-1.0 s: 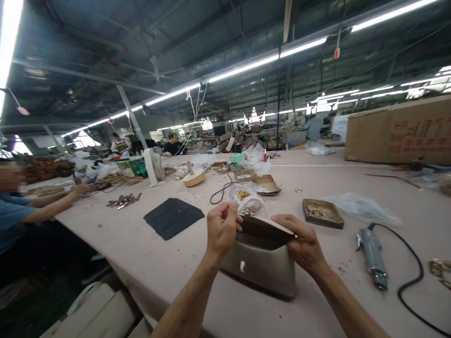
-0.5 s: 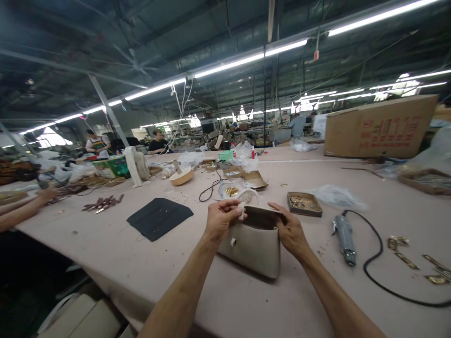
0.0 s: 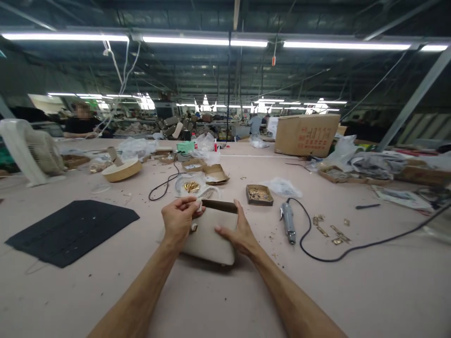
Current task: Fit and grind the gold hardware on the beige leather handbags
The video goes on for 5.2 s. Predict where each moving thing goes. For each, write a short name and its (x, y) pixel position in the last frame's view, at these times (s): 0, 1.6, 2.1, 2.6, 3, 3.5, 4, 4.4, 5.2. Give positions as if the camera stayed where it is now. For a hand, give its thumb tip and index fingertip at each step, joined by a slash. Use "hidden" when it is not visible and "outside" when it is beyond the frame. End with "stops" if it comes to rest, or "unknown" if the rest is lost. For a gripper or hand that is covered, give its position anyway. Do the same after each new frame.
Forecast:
beige leather handbag: (209, 236) (202, 239) (201, 240) (196, 243) (199, 248) stops
gold clasp plate: hidden hidden (316, 220) (302, 215) (227, 200) (200, 217) stops
left hand: (202, 201)/(194, 200) (205, 216)/(199, 213) (206, 217)/(199, 213) (206, 217)/(199, 214) (204, 219)/(197, 216) (205, 219)/(199, 216) (203, 222)/(200, 216) (204, 221)/(201, 216) (200, 219)/(199, 214)
right hand: (221, 224)/(233, 200) (319, 231)/(322, 229) (315, 232)/(317, 229) (303, 216)/(304, 214) (231, 206)/(229, 202) (198, 215)/(201, 215) (193, 216)/(199, 214) (195, 216)/(201, 216) (202, 229)/(198, 224)

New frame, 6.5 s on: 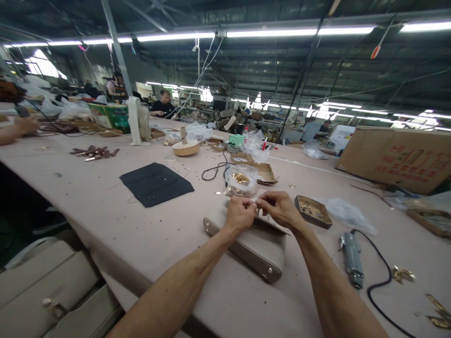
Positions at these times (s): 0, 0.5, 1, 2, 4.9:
beige leather handbag: (254, 245) (257, 245) (259, 246) (258, 246) (235, 221)
left hand: (255, 203)/(257, 213) (265, 207)/(268, 206) (265, 204)/(260, 203) (262, 209)/(263, 213) (263, 211)/(263, 211)
right hand: (256, 201)/(257, 206) (263, 194)/(263, 199) (260, 194)/(260, 198) (263, 190)/(266, 199) (235, 183)/(234, 183)

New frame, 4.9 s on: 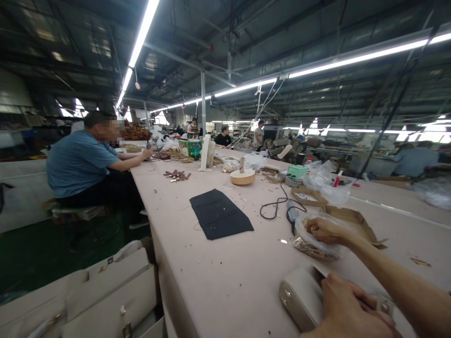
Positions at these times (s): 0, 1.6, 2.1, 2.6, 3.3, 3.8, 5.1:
beige leather handbag: (326, 305) (321, 301) outside outside outside outside outside
gold clasp plate: (384, 306) (380, 303) (378, 298) (378, 299) (375, 298) (384, 305) (395, 316)
gold clasp backing piece: hidden hidden hidden (310, 223) (372, 235) (385, 278) (401, 308)
left hand: (395, 316)/(386, 310) (388, 316)/(382, 306) (382, 314)/(392, 321) (383, 316)/(392, 322) (383, 311)/(391, 318) (387, 313)/(395, 320) (394, 323)/(414, 327)

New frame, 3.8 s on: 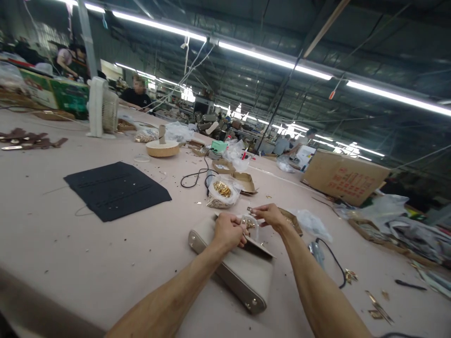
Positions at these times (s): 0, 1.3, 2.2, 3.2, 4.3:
gold clasp backing piece: (251, 210) (250, 221) stops
right hand: (251, 213)/(252, 212) (251, 219)/(247, 216) stops

